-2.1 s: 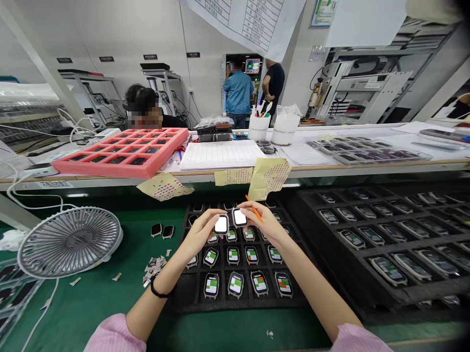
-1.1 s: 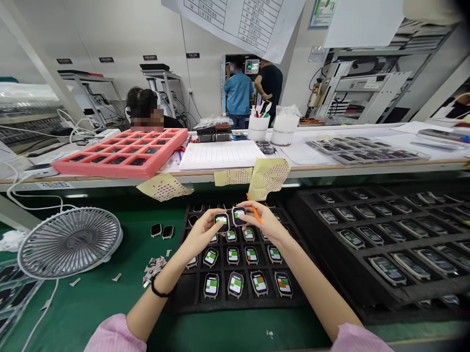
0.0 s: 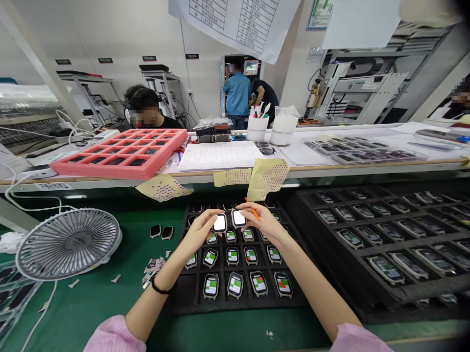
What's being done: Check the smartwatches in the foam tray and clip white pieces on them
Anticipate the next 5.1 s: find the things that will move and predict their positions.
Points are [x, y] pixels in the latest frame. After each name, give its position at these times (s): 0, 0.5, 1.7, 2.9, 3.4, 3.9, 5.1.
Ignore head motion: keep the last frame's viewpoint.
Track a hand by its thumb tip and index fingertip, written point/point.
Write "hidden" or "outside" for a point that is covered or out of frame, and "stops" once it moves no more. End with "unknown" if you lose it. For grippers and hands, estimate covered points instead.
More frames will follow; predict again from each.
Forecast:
orange stick tool: [254, 211] [255, 211] [255, 212] [253, 210] [249, 214] [248, 214] [246, 227]
square silver smartwatch: [220, 222] [219, 221] [217, 226] [219, 218] [216, 223] [221, 221] [228, 237]
square silver smartwatch: [239, 217] [240, 217] [243, 219] [242, 217] [238, 219] [235, 221] [236, 233]
left hand: [220, 215]/[224, 213] [223, 218]/[224, 212] [223, 217]/[223, 220] [223, 217]/[223, 206] [221, 214]/[223, 215] [228, 232]/[226, 209] [233, 241]/[238, 222]
right hand: [239, 211]/[236, 209] [239, 215]/[238, 209] [238, 213]/[240, 211] [239, 212]/[238, 208] [234, 229]/[235, 212] [235, 215]/[232, 211] [234, 242]/[225, 225]

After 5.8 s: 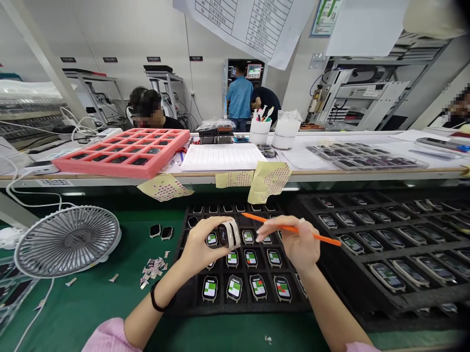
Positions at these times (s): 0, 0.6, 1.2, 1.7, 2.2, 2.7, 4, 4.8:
orange stick tool: [291, 229] [292, 247] [290, 247] [291, 241] [250, 229] [253, 227] [256, 211] [249, 214]
square silver smartwatch: [225, 235] [226, 236] [228, 239] [228, 236] [228, 232] [228, 229] [228, 218] [229, 221]
square silver smartwatch: [234, 232] [234, 234] [237, 236] [237, 233] [237, 226] [237, 223] [242, 213] [243, 218]
left hand: [232, 243]/[232, 222] [230, 242]/[233, 224] [232, 245]/[236, 225] [231, 242]/[235, 222] [233, 235]/[235, 218] [233, 239]/[229, 212] [232, 224]/[233, 217] [221, 225]/[223, 220]
right hand: [294, 216]/[265, 221] [286, 230]/[259, 245] [286, 232]/[259, 250] [286, 229]/[261, 243] [229, 234]/[248, 233] [237, 224]/[249, 231] [244, 203]/[251, 215] [242, 209]/[249, 218]

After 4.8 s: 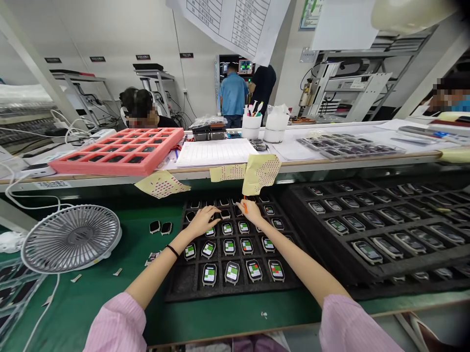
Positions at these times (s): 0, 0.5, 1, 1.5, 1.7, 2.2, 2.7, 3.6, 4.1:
orange stick tool: [244, 206] [274, 200] [270, 202] [271, 202] [272, 199] [248, 203] stops
square silver smartwatch: hidden [193, 231] [194, 230] [192, 230] [195, 227] [215, 213] stops
square silver smartwatch: [269, 210] [269, 210] [268, 209] [268, 209] [267, 206] [231, 205] [231, 198] [227, 201] [228, 201]
left hand: [218, 218]/[220, 213] [194, 230]/[190, 230] [198, 236]/[194, 226] [197, 235]/[194, 226] [200, 233]/[197, 221] [216, 206]/[218, 206] stops
right hand: [238, 202]/[244, 210] [264, 204]/[267, 202] [264, 203]/[265, 202] [271, 202]/[266, 203] [267, 199]/[263, 200] [237, 211]/[233, 199] [238, 204]/[232, 201] [236, 212]/[229, 204] [235, 210]/[230, 205]

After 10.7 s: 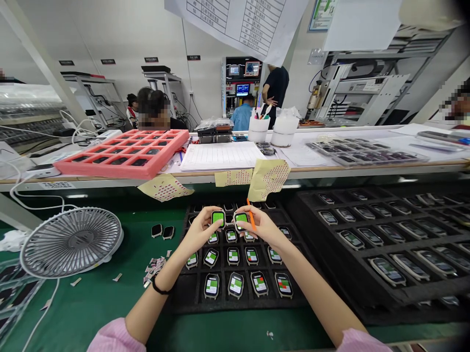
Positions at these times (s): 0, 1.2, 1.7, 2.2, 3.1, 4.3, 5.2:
orange stick tool: [251, 215] [241, 226] [247, 234] [247, 235] [291, 243] [284, 249] [250, 228]
square silver smartwatch: [218, 219] [225, 235] [227, 241] [229, 243] [227, 240] [226, 239] [229, 233]
square silver smartwatch: [241, 220] [235, 233] [238, 238] [239, 241] [236, 238] [236, 237] [239, 229]
left hand: [224, 219]/[222, 212] [228, 240]/[233, 223] [237, 248]/[240, 226] [235, 247]/[242, 229] [235, 247]/[234, 227] [234, 246]/[237, 227] [237, 243]/[231, 220]
right hand: [235, 222]/[237, 215] [231, 228]/[224, 219] [238, 245]/[226, 229] [233, 251]/[226, 231] [277, 234]/[255, 247] [271, 240]/[251, 252] [234, 234]/[249, 232]

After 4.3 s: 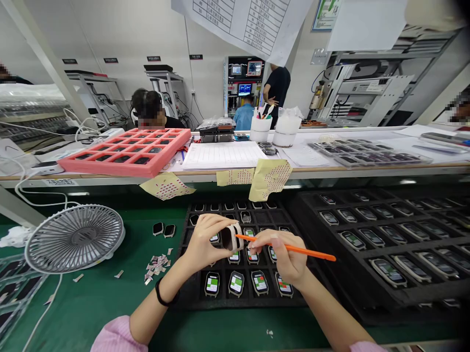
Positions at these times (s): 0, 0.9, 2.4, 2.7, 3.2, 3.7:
orange stick tool: [286, 247] [252, 227] [287, 208] [273, 216] [235, 227] [241, 214]
square silver smartwatch: [228, 238] [231, 231] [261, 214] stops
square silver smartwatch: [238, 236] [241, 227] [276, 215] [277, 216] stops
square silver smartwatch: hidden hidden hidden [215, 236] [216, 235] [216, 216]
square silver smartwatch: hidden hidden [232, 235] [232, 235] [231, 234] [232, 215]
left hand: [235, 244]/[238, 226] [239, 242]/[232, 219] [265, 215]/[259, 209] [226, 221]/[223, 220] [223, 242]/[220, 230] [220, 221]/[219, 208]
right hand: [273, 239]/[252, 250] [235, 233]/[250, 231] [277, 207]/[279, 210] [262, 214]/[266, 219] [228, 227]/[228, 230] [234, 209]/[230, 209]

